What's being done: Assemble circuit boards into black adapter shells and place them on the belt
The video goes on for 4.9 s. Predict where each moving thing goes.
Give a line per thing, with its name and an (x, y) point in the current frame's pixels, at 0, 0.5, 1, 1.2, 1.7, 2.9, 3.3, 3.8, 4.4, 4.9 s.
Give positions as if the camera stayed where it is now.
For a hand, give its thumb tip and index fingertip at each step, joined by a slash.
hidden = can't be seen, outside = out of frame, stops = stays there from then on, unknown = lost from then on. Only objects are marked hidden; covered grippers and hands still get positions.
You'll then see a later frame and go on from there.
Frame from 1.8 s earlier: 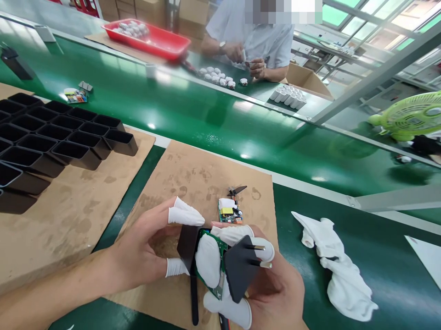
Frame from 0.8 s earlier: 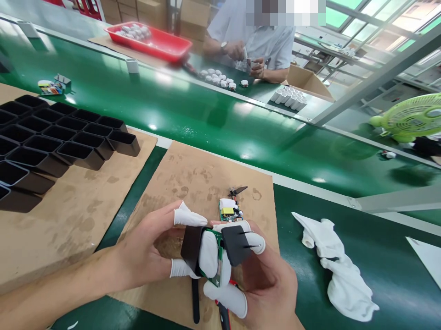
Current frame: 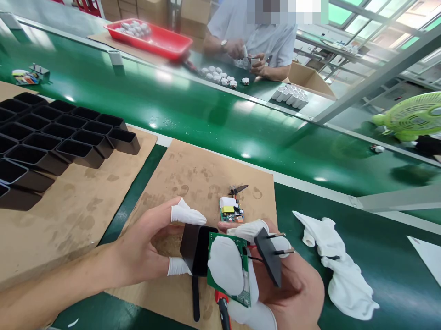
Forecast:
circuit board with plug cap: (229, 266) (216, 263) (211, 259) (208, 255) (213, 254) hidden hidden hidden hidden outside
left hand: (201, 278)/(203, 227) (202, 281)/(209, 229) (202, 285)/(210, 229) (205, 284)/(211, 229) (207, 290)/(208, 233) unknown
right hand: (214, 309)/(229, 235) (203, 305)/(221, 233) (195, 292)/(214, 229) (192, 291)/(212, 227) (190, 290)/(213, 220) unknown

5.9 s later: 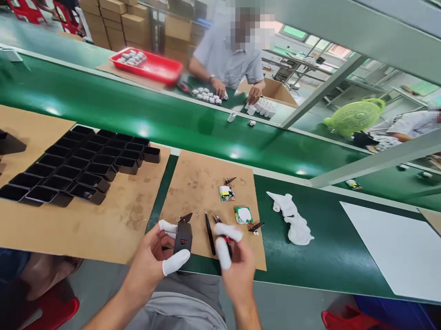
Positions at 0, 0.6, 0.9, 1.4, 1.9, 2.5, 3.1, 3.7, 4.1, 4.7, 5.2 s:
black adapter shell: (183, 240) (169, 244) (139, 233) (167, 242) (171, 244) (171, 242) (164, 240) (168, 243) (170, 235) (174, 216) (179, 215)
circuit board with plug cap: (185, 220) (178, 224) (163, 228) (165, 216) (162, 221) (154, 216) (147, 217) (151, 219) (172, 215) (155, 208) (180, 211)
black tweezers: (209, 235) (208, 229) (218, 231) (224, 248) (220, 265) (213, 263) (195, 255) (195, 261) (223, 228) (221, 210) (221, 210)
left hand: (196, 254)/(179, 235) (169, 244)/(167, 231) (124, 229)/(152, 227) (178, 254)/(158, 231) (181, 255)/(160, 242) (178, 248)/(159, 238) (171, 240)/(157, 236) (173, 247)/(158, 240) (176, 239)/(162, 226) (167, 231)/(168, 218) (167, 223)/(167, 212)
right hand: (218, 235)/(214, 228) (210, 226)/(207, 232) (207, 227)/(207, 223) (214, 242)/(209, 238) (207, 259)/(199, 258) (200, 250)/(191, 256) (184, 248)/(172, 247) (183, 252)/(170, 242) (215, 223)/(209, 213) (172, 246)/(181, 215) (185, 224)/(181, 209)

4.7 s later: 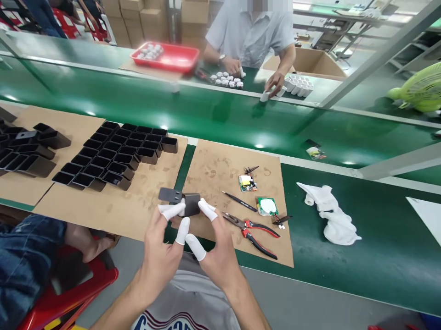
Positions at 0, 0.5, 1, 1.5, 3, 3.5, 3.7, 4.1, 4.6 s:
black adapter shell: (191, 204) (196, 204) (198, 204) (192, 209) (195, 207) (197, 210) (199, 209) (199, 215) (201, 215)
circuit board with plug cap: (172, 196) (198, 200) (200, 203) (199, 204) (198, 201) (199, 205) (201, 203) (201, 210) (203, 210)
left hand: (184, 218)/(185, 206) (185, 212)/(184, 201) (199, 214)/(197, 196) (199, 217)/(200, 203) (189, 221)/(199, 206) (194, 220)/(199, 212) (194, 221)/(198, 211) (197, 224)/(197, 223) (195, 228)/(197, 226)
right hand: (189, 232)/(197, 204) (202, 214)/(198, 198) (204, 202)/(202, 176) (205, 195)/(195, 193) (201, 211)/(192, 203) (200, 217)/(194, 213) (206, 219)/(195, 213) (204, 220)/(199, 214) (206, 224)/(198, 217)

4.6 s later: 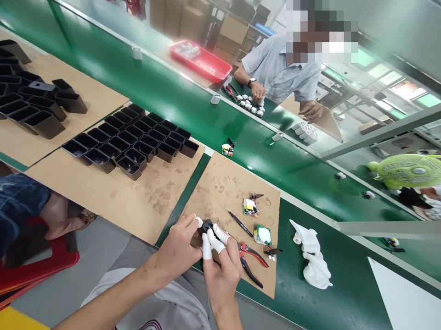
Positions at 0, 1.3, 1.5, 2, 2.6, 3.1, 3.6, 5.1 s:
black adapter shell: (205, 229) (213, 233) (217, 238) (215, 233) (213, 232) (217, 232) (253, 236) (288, 133)
left hand: (194, 239)/(199, 238) (187, 231)/(196, 222) (187, 231)/(196, 221) (189, 229)/(197, 221) (190, 229)/(196, 220) (190, 228)/(197, 220) (195, 237)/(202, 228) (187, 247)/(194, 235)
right hand: (209, 239)/(205, 231) (215, 240)/(213, 227) (218, 243)/(221, 229) (216, 238)/(214, 229) (214, 238)/(209, 239) (218, 238)/(215, 233) (251, 233)/(239, 221) (246, 204)/(259, 209)

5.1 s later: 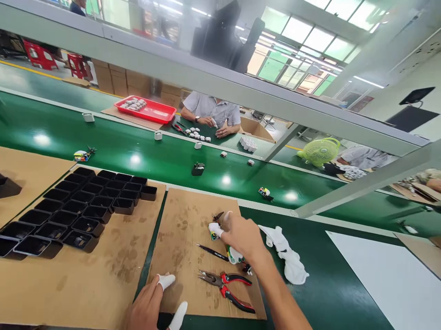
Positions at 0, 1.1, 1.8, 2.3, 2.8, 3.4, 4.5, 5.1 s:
black adapter shell: (148, 192) (150, 191) (172, 223) (186, 247) (192, 258) (200, 256) (202, 253) (200, 252)
circuit board with plug cap: (217, 229) (220, 219) (224, 217) (226, 238) (217, 245) (218, 243) (217, 256) (214, 254)
left hand: (167, 302)/(171, 283) (145, 197)/(154, 188) (185, 237)/(182, 220) (206, 264)/(192, 236) (211, 268)/(199, 240) (210, 266)/(198, 250) (209, 264)/(208, 236) (209, 261)/(208, 235)
right hand: (212, 225)/(224, 225) (212, 221)/(216, 217) (220, 224)/(221, 215) (226, 240)/(218, 220) (223, 251)/(216, 227) (226, 250)/(221, 224) (226, 285)/(220, 238) (217, 284)/(215, 239)

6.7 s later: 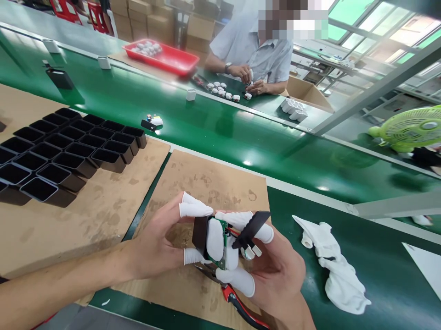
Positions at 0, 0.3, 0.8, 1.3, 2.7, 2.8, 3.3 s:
right hand: (210, 275)/(230, 221) (214, 268)/(233, 220) (216, 262)/(239, 218) (219, 265)/(237, 220) (215, 273)/(227, 226) (213, 269)/(227, 222) (215, 268)/(230, 224)

